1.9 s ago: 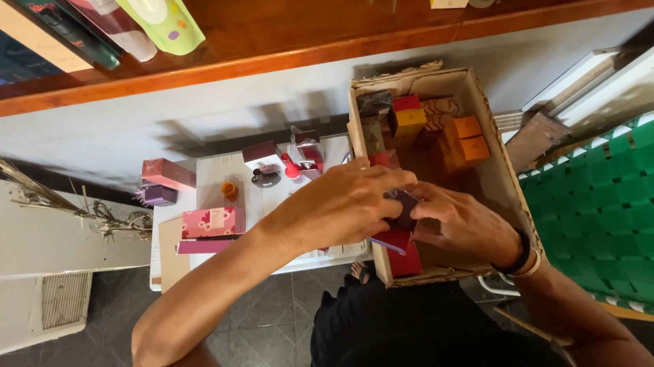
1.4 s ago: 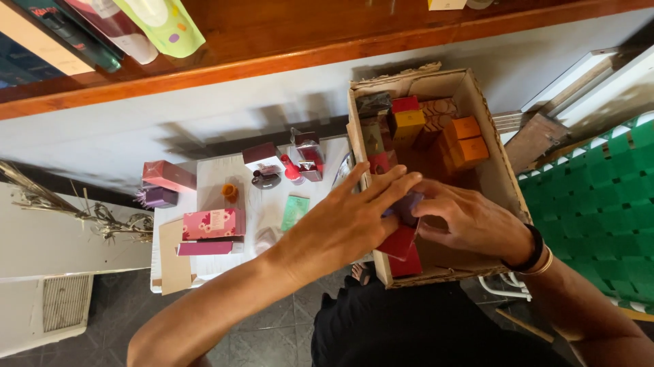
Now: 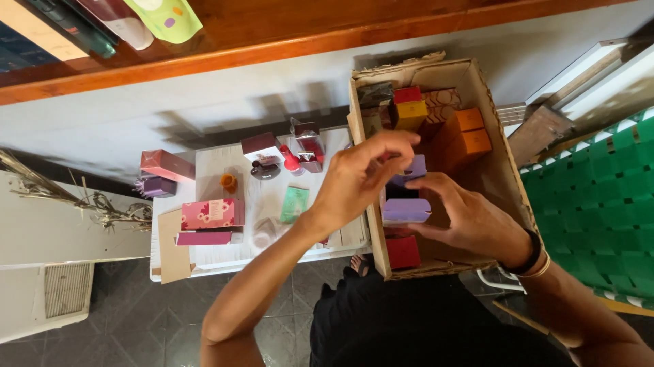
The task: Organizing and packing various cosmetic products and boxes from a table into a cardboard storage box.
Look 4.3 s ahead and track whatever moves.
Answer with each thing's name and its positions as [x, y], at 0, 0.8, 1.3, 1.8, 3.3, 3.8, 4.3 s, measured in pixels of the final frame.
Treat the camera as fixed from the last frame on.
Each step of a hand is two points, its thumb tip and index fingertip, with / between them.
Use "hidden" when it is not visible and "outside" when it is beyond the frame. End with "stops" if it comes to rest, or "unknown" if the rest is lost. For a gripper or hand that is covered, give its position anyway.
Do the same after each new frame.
purple perfume carton: [406, 194] [410, 227] [402, 233] [403, 227] [393, 207] [414, 223] [420, 216]
slender red perfume bottle: [290, 159] [290, 159] [290, 159] [290, 159] [365, 242] [418, 225] hidden
left hand: [411, 163]/[415, 155] [391, 237]/[411, 205] [386, 251]/[396, 211] [391, 240]/[397, 205] [365, 256]/[336, 240] [426, 227]/[418, 211] [434, 230]/[424, 204]
right hand: [410, 228]/[408, 181] [433, 232]/[423, 205] [423, 226]/[407, 210] [419, 234]/[408, 203] [409, 227]/[397, 189] [423, 226]/[412, 197] [428, 227]/[421, 194]

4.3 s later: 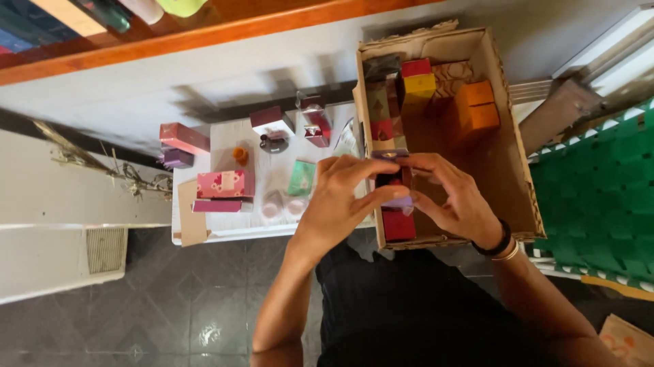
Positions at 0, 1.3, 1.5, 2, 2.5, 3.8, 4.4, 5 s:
purple perfume carton: [395, 183] [410, 195] [410, 197] [412, 199] [413, 209] [413, 206] [416, 199] [404, 199]
left hand: [404, 195]/[396, 171] [386, 211]/[395, 214] [389, 211]/[394, 213] [391, 214]/[398, 213] [400, 214]/[401, 212] [405, 179]/[408, 177] [408, 174]/[404, 172] [387, 156]/[388, 169]
right hand: [406, 195]/[402, 163] [410, 188]/[430, 188] [415, 193]/[419, 177] [408, 198]/[398, 174] [422, 211]/[416, 175] [424, 175]/[420, 172] [441, 165]/[434, 155] [418, 171]/[426, 151]

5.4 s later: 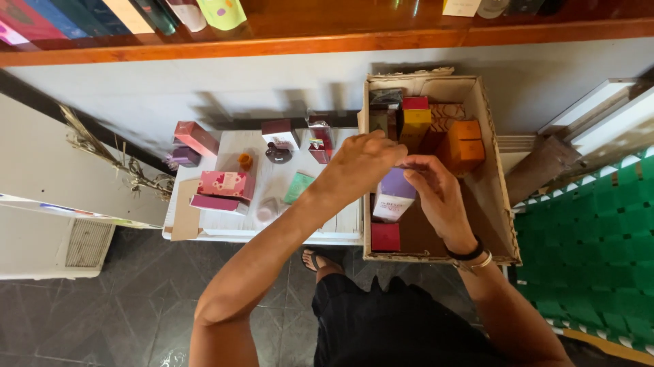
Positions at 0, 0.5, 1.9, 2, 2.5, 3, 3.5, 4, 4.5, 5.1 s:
purple perfume carton: [395, 193] [394, 194] [479, 181] [469, 176] [468, 170] stops
tall yellow and white carton: [461, 7] [461, 7] [461, 7] [461, 7] [461, 7] [461, 7] [461, 7] outside [447, 34] [400, 166]
left hand: [385, 158]/[388, 171] [395, 171]/[393, 166] [407, 264]/[390, 219] [408, 264]/[391, 220] [407, 261]/[390, 221] [405, 256]/[391, 220] [398, 266]/[392, 241] [390, 265]/[383, 252] [390, 260]/[390, 241] [398, 177]/[379, 143]
right hand: [407, 170]/[403, 160] [402, 168]/[401, 158] [481, 190]/[486, 160] [478, 187]/[475, 157] [459, 186]/[490, 150] [452, 168]/[490, 124] [475, 83]/[504, 43] outside unknown

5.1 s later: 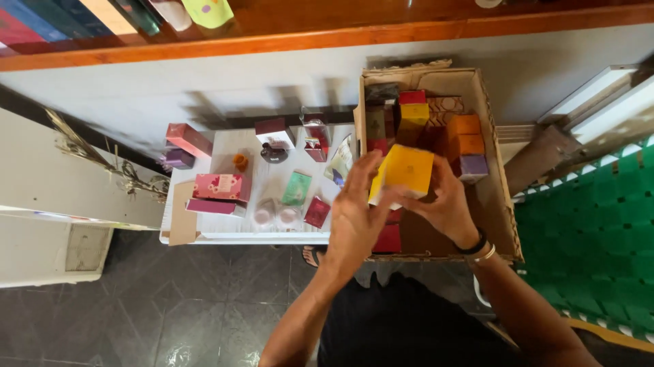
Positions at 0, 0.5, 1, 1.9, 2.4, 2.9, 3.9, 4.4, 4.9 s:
tall yellow and white carton: [403, 175] [401, 198] [406, 217] [393, 224] [402, 222] [397, 220] [394, 226] [397, 216] [398, 215]
left hand: [401, 189]/[381, 153] [434, 220]/[386, 179] [424, 235]/[393, 216] [396, 221]/[390, 222] [403, 268]/[402, 251] [345, 263]/[370, 255] [391, 235]/[392, 237] [399, 233]/[388, 205] [401, 227]/[392, 191]
right hand: [397, 203]/[420, 154] [397, 228]/[413, 181] [395, 238]/[419, 204] [388, 246]/[395, 209] [392, 238]/[412, 185] [407, 234]/[396, 205] [396, 239]/[389, 205] [395, 229]/[393, 195] [393, 230]/[421, 202]

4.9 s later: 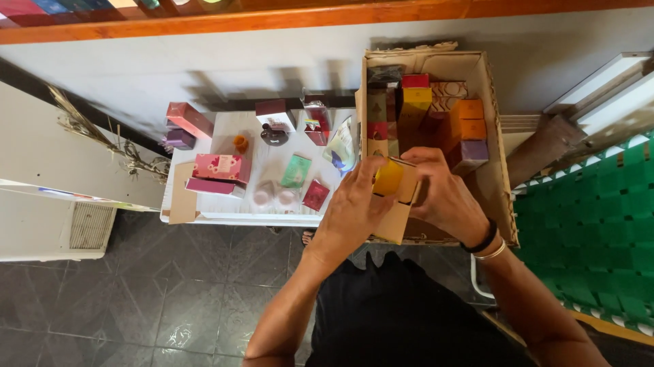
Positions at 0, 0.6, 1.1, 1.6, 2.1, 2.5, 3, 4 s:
tall yellow and white carton: [393, 194] [402, 201] [396, 193] [395, 204] [399, 208] [396, 200] [389, 207] [379, 191]
left hand: [394, 202]/[386, 165] [396, 195]/[402, 162] [384, 191]/[389, 168] [400, 191]/[402, 185] [380, 199]/[420, 184] [375, 185]/[401, 178] [375, 198]/[400, 167] [383, 222]/[373, 141]
right hand: [386, 206]/[415, 178] [397, 194]/[419, 185] [387, 197]/[413, 175] [387, 196]/[411, 182] [394, 204]/[414, 177] [401, 207]/[414, 183] [397, 207]/[407, 186] [380, 212]/[397, 164]

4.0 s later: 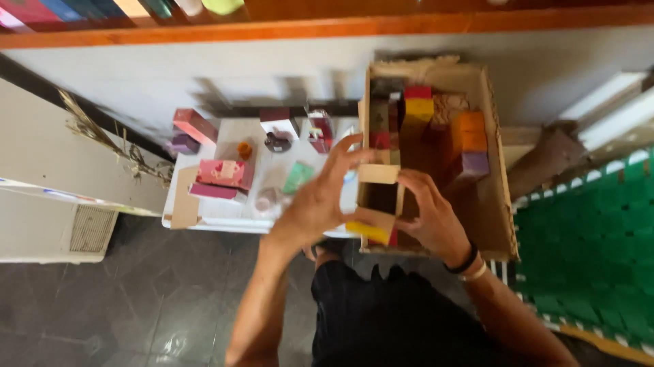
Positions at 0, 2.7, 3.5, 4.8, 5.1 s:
tall yellow and white carton: [378, 199] [384, 191] [393, 193] [385, 181] [389, 184]
frosted glass bottle with black cap: hidden [484, 21] [415, 157] hidden hidden
left hand: [382, 228]/[374, 150] [390, 215]/[390, 157] [388, 190]/[382, 164] [393, 196]/[385, 156] [386, 192]/[387, 157]
right hand: [379, 219]/[397, 173] [595, 9]/outside [453, 161]/[469, 133] [393, 189]/[381, 171] [396, 215]/[392, 172]

